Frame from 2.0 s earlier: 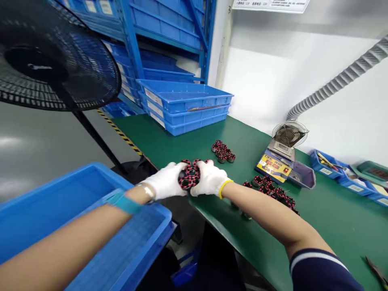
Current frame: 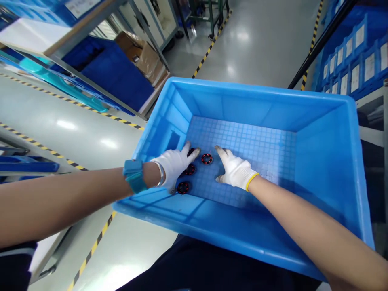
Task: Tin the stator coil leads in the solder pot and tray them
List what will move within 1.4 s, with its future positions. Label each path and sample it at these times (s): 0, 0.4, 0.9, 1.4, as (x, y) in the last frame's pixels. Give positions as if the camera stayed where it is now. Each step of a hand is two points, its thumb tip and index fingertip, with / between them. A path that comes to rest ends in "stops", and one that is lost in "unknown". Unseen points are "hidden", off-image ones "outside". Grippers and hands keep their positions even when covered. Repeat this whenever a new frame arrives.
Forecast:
bunch of red-and-black stator coils: (192, 170) (204, 165) (206, 165) (208, 164)
left hand: (173, 188)/(201, 149) (192, 175)/(196, 139) (197, 182)/(198, 149) (207, 181)/(203, 145)
right hand: (217, 180)/(216, 146) (217, 182)/(214, 147) (217, 184)/(212, 150) (215, 185)/(209, 152)

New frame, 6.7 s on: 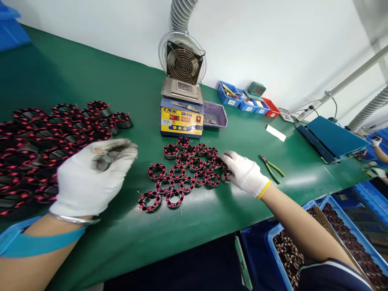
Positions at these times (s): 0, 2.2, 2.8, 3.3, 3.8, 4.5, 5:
handful of red-and-black stator coils: (225, 168) outside outside hidden hidden hidden hidden
handful of red-and-black stator coils: hidden hidden hidden (208, 177) (204, 175) (211, 197) (207, 196)
right hand: (231, 174)/(220, 156) outside outside (248, 226)/(244, 201) (216, 177)/(202, 162) (218, 200)/(210, 185) (214, 204)/(209, 194)

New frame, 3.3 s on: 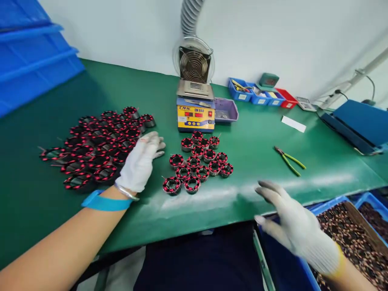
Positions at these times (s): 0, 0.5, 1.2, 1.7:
handful of red-and-black stator coils: (221, 167) (217, 165) (224, 186) (220, 185)
left hand: (155, 139)/(157, 133) (165, 138)/(165, 133) (171, 142)/(170, 137) (176, 146)/(173, 139)
right hand: (262, 216)/(257, 191) (228, 168)/(214, 154) (231, 189)/(223, 175) (227, 193)/(223, 184)

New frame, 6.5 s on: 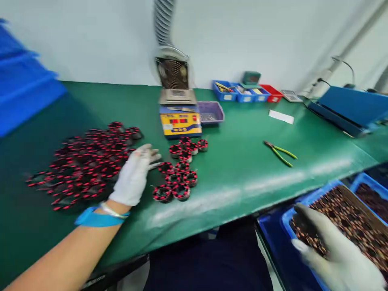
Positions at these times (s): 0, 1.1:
handful of red-and-black stator coils: (189, 147) (171, 151)
right hand: (301, 237)/(304, 206) (180, 167)/(173, 145)

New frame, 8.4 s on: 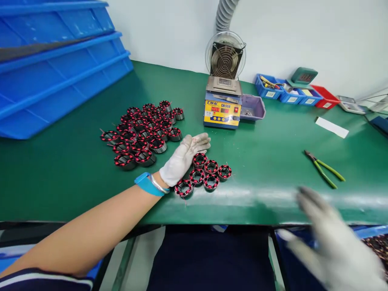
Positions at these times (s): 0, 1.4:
handful of red-and-black stator coils: (210, 172) (201, 171)
right hand: (263, 221)/(266, 187) (205, 194)/(190, 171)

